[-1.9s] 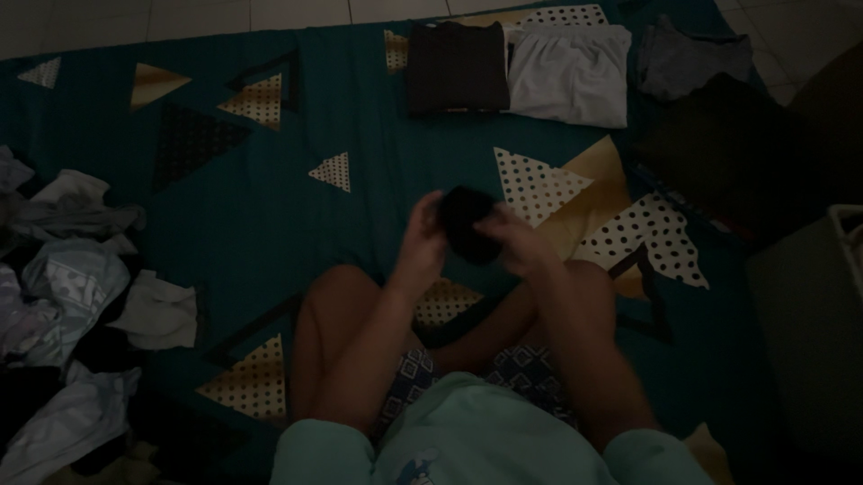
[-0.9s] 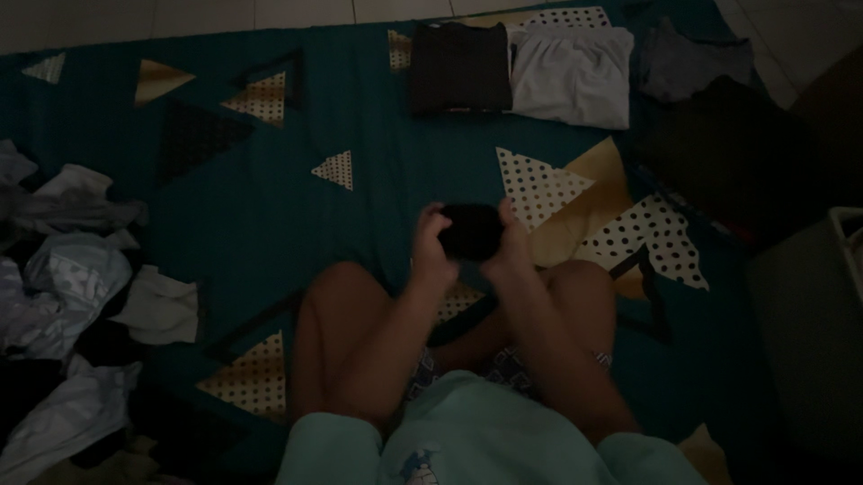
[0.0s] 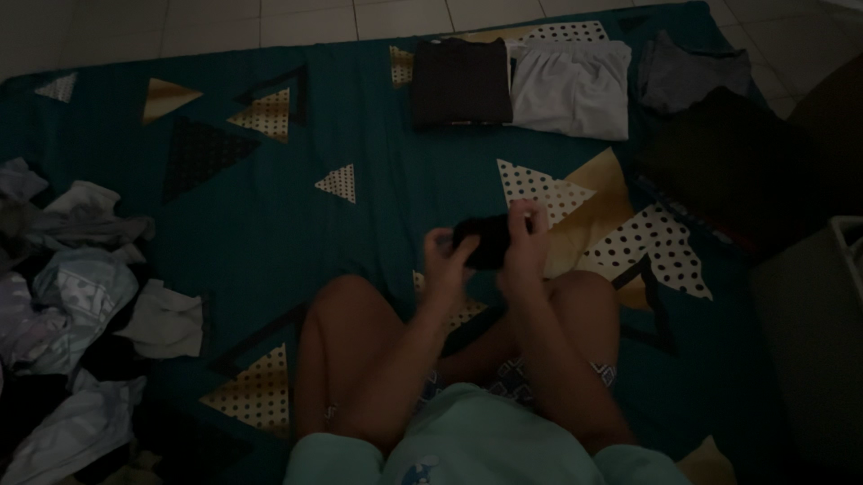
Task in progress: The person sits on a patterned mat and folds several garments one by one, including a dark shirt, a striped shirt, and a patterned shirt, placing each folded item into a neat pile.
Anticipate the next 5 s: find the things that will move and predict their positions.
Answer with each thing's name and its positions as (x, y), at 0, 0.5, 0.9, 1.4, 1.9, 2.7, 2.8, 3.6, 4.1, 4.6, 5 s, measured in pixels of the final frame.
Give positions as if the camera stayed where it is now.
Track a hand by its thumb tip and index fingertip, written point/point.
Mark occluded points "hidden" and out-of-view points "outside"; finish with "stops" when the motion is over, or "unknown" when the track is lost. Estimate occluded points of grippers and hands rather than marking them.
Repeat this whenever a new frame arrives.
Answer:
small black garment: (483, 241) (462, 249) (446, 247) (449, 253) (465, 251) (462, 243) (463, 251) (447, 253) (446, 255) (460, 260) (443, 252)
left hand: (471, 238)/(455, 229) (429, 223)/(428, 231) (419, 217)/(418, 217) (418, 224)/(407, 222) (434, 235)/(431, 228) (446, 246)/(427, 224) (439, 240)/(428, 222) (420, 233)/(420, 226) (412, 235)/(420, 237) (427, 239)/(438, 238) (412, 233)/(426, 234)
right hand: (514, 204)/(512, 207) (482, 241)/(493, 202) (471, 225)/(460, 219) (469, 238)/(457, 234) (479, 222)/(494, 221) (502, 218)/(495, 224) (500, 219)/(497, 226) (461, 261)/(471, 260) (484, 235)/(474, 240) (481, 250)/(471, 242) (481, 235)/(471, 244)

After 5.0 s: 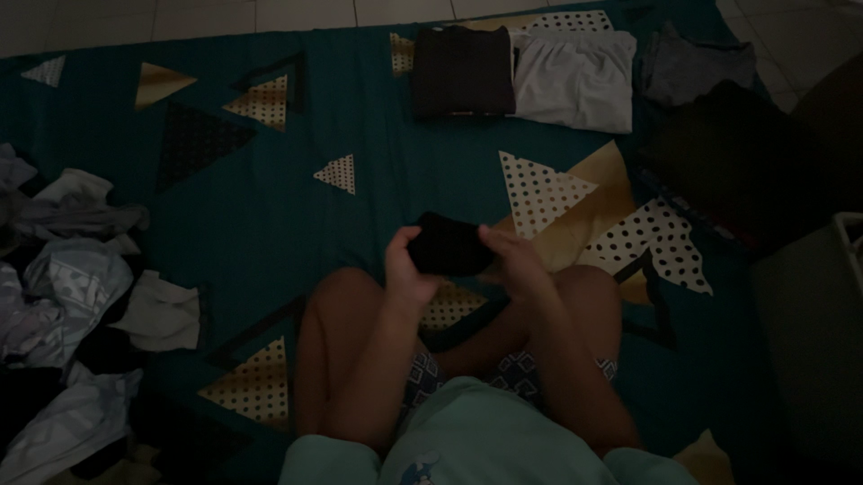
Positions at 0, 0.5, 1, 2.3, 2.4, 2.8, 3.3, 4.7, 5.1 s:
small black garment: (449, 245) (470, 246) (684, 267) hidden hidden hidden hidden hidden hidden
red, black and white striped shirt: hidden hidden hidden hidden outside outside outside (394, 203) (405, 232)
left hand: (418, 226)/(432, 227) (436, 223)/(448, 229) (662, 224)/(649, 210) (488, 186)/(477, 151) (402, 200)/(387, 167) (100, 382)/(47, 376) outside (318, 230)/(327, 225) (363, 237)/(344, 221)
right hand: (487, 229)/(477, 238) (511, 229)/(507, 235) (740, 273)/(717, 263) (481, 195)/(485, 161) (400, 206)/(396, 172) (156, 377)/(120, 353) (88, 423)/(74, 402) (417, 122)/(416, 118) (505, 200)/(507, 181)

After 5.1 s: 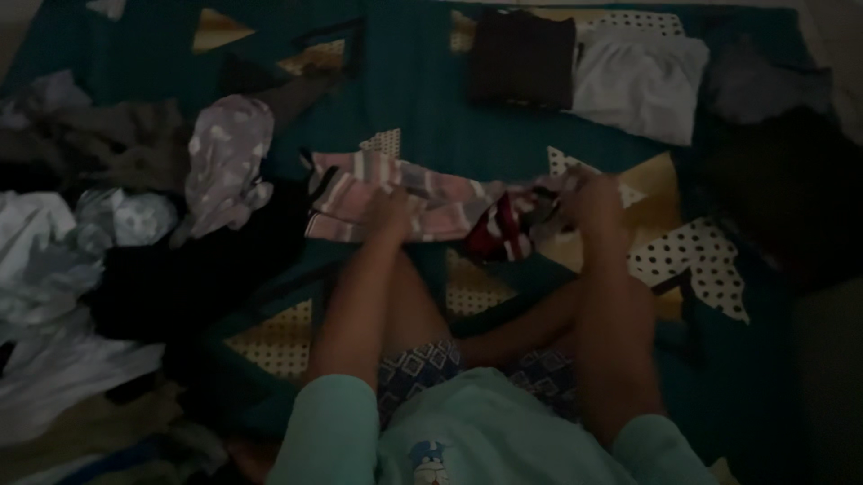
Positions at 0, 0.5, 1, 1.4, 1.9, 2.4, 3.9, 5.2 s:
red, black and white striped shirt: (452, 206) (445, 217) (500, 204) (494, 214) (498, 212) (503, 212) (513, 199) (517, 197)
left hand: (417, 204)/(400, 186) (462, 199)/(463, 184) (490, 204)/(481, 194) (499, 191)/(502, 197) (508, 183)/(504, 205) (505, 177)/(513, 186) (417, 146)/(429, 131) (407, 137)/(408, 124)
right hand: (569, 184)/(574, 165) (433, 237)/(430, 220) (553, 152)/(537, 155) (514, 196)/(520, 191) (523, 190)/(522, 182) (546, 186)/(540, 188) (638, 169)/(662, 142) (665, 198)/(667, 191)

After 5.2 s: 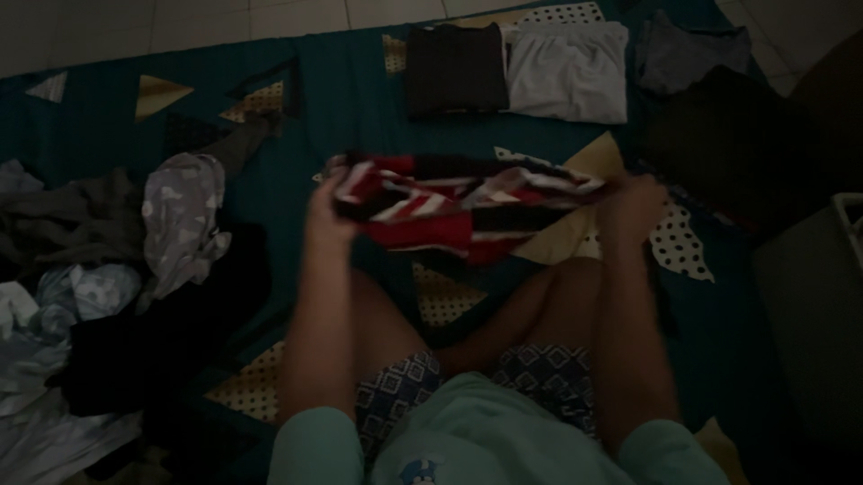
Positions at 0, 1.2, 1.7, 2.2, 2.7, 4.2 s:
red, black and white striped shirt: (472, 205) (470, 203) (464, 204) (448, 161) (454, 235) (454, 221)
left hand: (345, 166)/(345, 152) (352, 189)/(340, 165) (388, 192)/(363, 154) (321, 160)/(322, 144) (373, 225)/(362, 221) (363, 240)/(350, 250)
right hand: (601, 185)/(602, 178) (595, 142)/(598, 129) (399, 278)/(418, 253) (600, 102)/(596, 86) (554, 240)/(551, 226) (553, 190)/(557, 184)

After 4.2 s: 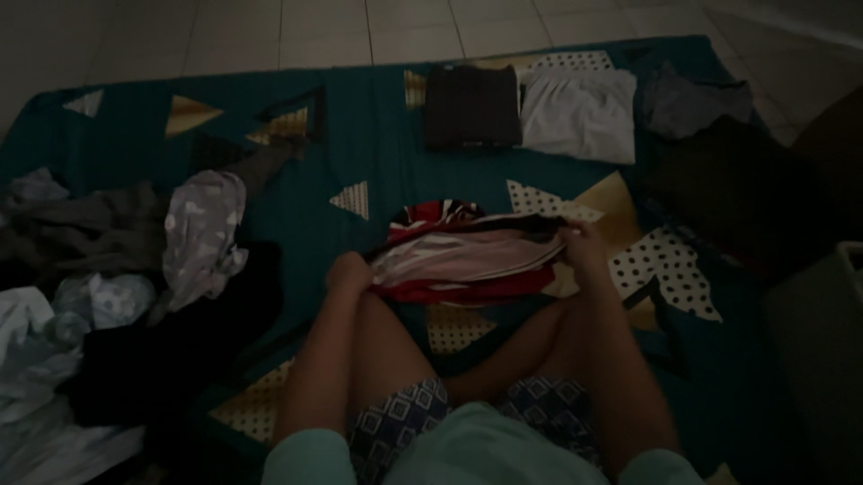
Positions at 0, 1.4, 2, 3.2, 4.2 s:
red, black and white striped shirt: (465, 253) (450, 259) (458, 224) (461, 176) (479, 171)
left hand: (375, 267)/(362, 277) (274, 212)/(273, 209) (242, 189)/(270, 199) (242, 67)/(271, 67) outside/(164, 14)
right hand: (562, 227)/(566, 221) (625, 207)/(629, 192) (691, 119)/(627, 131) (762, 35)/(691, 35) outside

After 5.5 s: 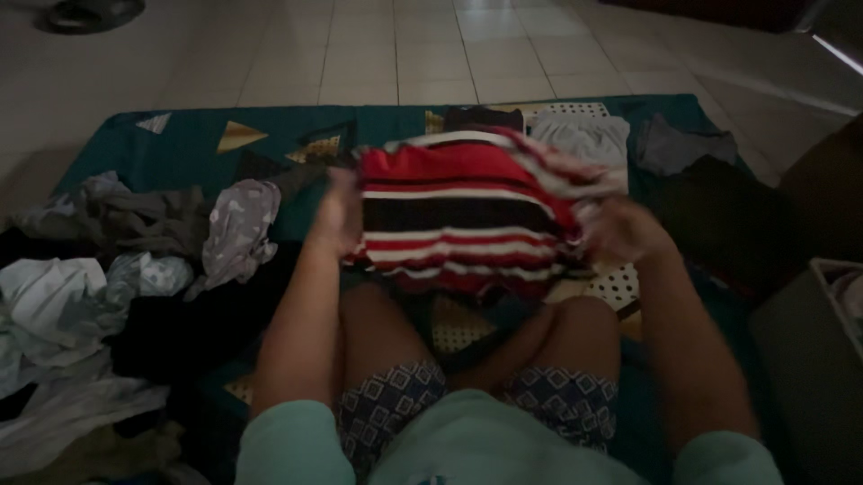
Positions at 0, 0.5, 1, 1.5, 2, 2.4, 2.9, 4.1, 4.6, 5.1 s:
red, black and white striped shirt: (469, 213) (463, 214) (476, 205) (476, 207) (476, 209) (468, 177) (468, 166) (448, 217) (444, 196) (485, 179)
left hand: (331, 171)/(372, 168) (353, 161)/(348, 161) (336, 176)/(308, 132) (331, 164)/(328, 154) (291, 138)/(280, 124) (283, 105)/(290, 77) (269, 85)/(266, 83) (445, 112)/(450, 104) (382, 107)/(391, 102) (388, 116)/(401, 105)
right hand: (618, 199)/(594, 207) (606, 166)/(617, 135) (656, 121)/(660, 102) (656, 123)/(655, 114) (673, 120)/(666, 116) (685, 101)/(676, 89) (691, 94)/(700, 88) (511, 219)/(508, 172) (516, 172)/(520, 161) (579, 118)/(578, 102)

